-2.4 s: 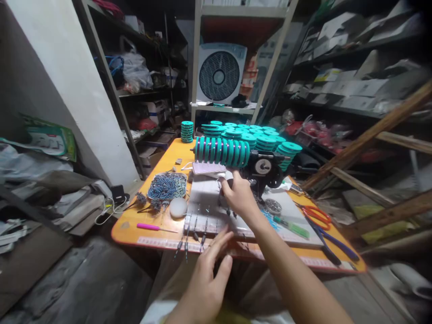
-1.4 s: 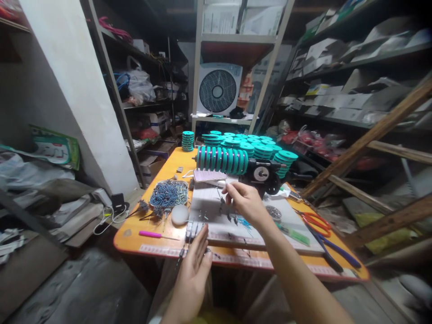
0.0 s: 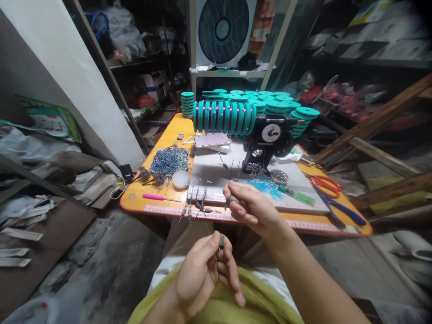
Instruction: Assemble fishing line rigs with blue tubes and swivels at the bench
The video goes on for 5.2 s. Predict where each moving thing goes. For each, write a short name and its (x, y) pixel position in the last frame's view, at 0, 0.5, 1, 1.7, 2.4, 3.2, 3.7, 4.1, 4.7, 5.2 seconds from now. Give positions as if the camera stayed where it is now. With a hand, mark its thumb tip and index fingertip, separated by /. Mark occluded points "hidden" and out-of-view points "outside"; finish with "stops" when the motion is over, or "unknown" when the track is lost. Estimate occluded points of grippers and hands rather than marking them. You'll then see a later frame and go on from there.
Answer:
fishing rig with dark sinker and beads: (221, 242) (220, 246) (224, 202) (218, 205) (220, 226) (216, 226) (217, 224) (224, 218) (229, 192) (224, 209)
left hand: (217, 229)/(228, 256) (215, 233)/(227, 262) (222, 195)/(232, 190) (225, 182)/(229, 202) (224, 199)/(234, 216) (218, 224)/(227, 240) (217, 221)/(231, 239) (214, 214)/(232, 223) (233, 179)/(236, 191) (229, 189)/(239, 198)
right hand: (228, 182)/(227, 196) (228, 182)/(227, 196) (226, 182)/(216, 185) (230, 147)/(239, 167) (232, 147)/(242, 168) (218, 208)/(215, 215) (217, 204)/(216, 212) (224, 205)/(224, 214) (237, 159)/(223, 166) (237, 148)/(242, 168)

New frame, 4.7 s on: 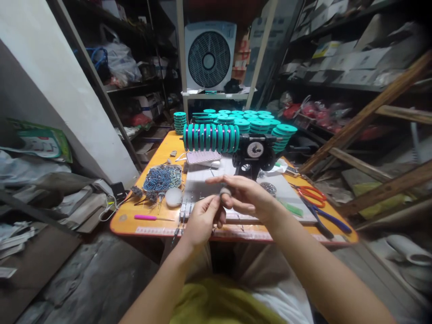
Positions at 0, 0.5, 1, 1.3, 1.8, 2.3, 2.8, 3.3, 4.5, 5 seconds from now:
fishing rig with dark sinker and beads: (219, 209) (215, 227) (216, 228) (214, 238) (213, 235) (215, 236) (216, 236) (216, 251) (218, 216) (211, 225)
left hand: (222, 196)/(227, 207) (219, 207)/(230, 215) (218, 213)/(231, 221) (218, 218)/(227, 231) (219, 217)/(224, 233) (220, 221)/(227, 237) (221, 219)/(225, 236) (216, 219)/(235, 232) (221, 193)/(226, 204) (217, 201)/(224, 215)
right hand: (225, 177)/(213, 184) (224, 166)/(231, 185) (226, 169)/(230, 186) (214, 215)/(210, 218) (217, 209)/(214, 216) (218, 220)/(217, 220) (218, 213)/(216, 217) (219, 211)/(218, 216) (220, 159)/(223, 179) (217, 161)/(225, 181)

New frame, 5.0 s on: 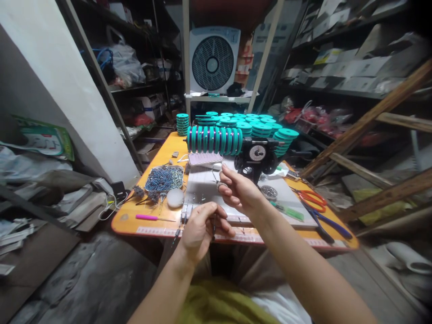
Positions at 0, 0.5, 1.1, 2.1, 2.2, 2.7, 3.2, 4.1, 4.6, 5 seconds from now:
fishing rig with dark sinker and beads: (213, 226) (213, 230) (207, 231) hidden hidden hidden hidden (203, 234) stops
fishing rig with dark sinker and beads: (219, 182) (219, 182) (219, 182) (222, 181) (223, 181) (231, 199) (225, 228) (224, 208) stops
left hand: (220, 203)/(226, 217) (220, 209)/(227, 221) (212, 209)/(215, 202) (213, 232)/(219, 215) (212, 225)/(214, 205) (225, 203)/(235, 198) (224, 215)/(237, 230) (260, 272)/(279, 253) (233, 247)/(239, 246) (235, 237)/(236, 227)
right hand: (220, 163)/(228, 183) (224, 166)/(228, 183) (240, 166)/(233, 167) (226, 161)/(224, 171) (231, 158)/(228, 170) (236, 166)/(230, 178) (227, 180)/(218, 186) (257, 275)/(249, 280) (254, 224)/(248, 212) (253, 227)/(248, 224)

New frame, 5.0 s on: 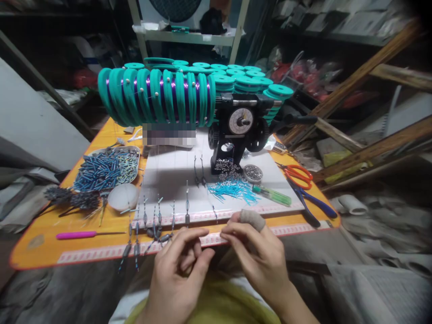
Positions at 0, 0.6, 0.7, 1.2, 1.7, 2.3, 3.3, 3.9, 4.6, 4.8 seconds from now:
left hand: (206, 251)/(207, 236) (206, 256)/(208, 268) (205, 255)/(206, 269) (208, 251)/(210, 261) (208, 246)/(208, 243) (211, 249)/(214, 249) (206, 250)/(209, 254) (204, 251)/(209, 257) stops
right hand: (230, 231)/(223, 231) (222, 256)/(214, 258) (222, 254)/(216, 255) (218, 250)/(218, 248) (215, 245)/(212, 242) (220, 243)/(221, 241) (213, 246)/(211, 244) stops

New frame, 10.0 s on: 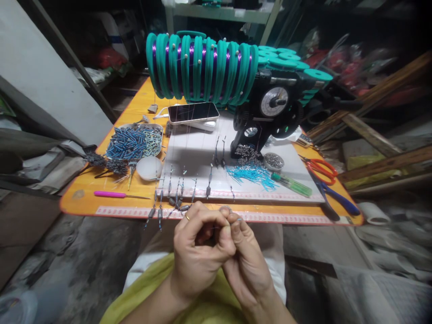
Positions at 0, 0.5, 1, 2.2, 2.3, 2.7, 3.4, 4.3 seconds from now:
small blue tube: (240, 221) (241, 221) hidden (232, 236) (230, 240) (240, 233) stops
left hand: (227, 226)/(227, 229) (225, 226)/(228, 230) (218, 217)/(223, 216) (161, 248)/(166, 246) (195, 255)/(206, 249) (213, 251)/(228, 244) stops
right hand: (233, 222)/(230, 218) (233, 222)/(230, 223) (236, 222)/(237, 215) (235, 239)/(231, 233) (232, 237)/(226, 234) (237, 236)/(232, 234) (236, 233)/(231, 235) (231, 237)/(229, 238)

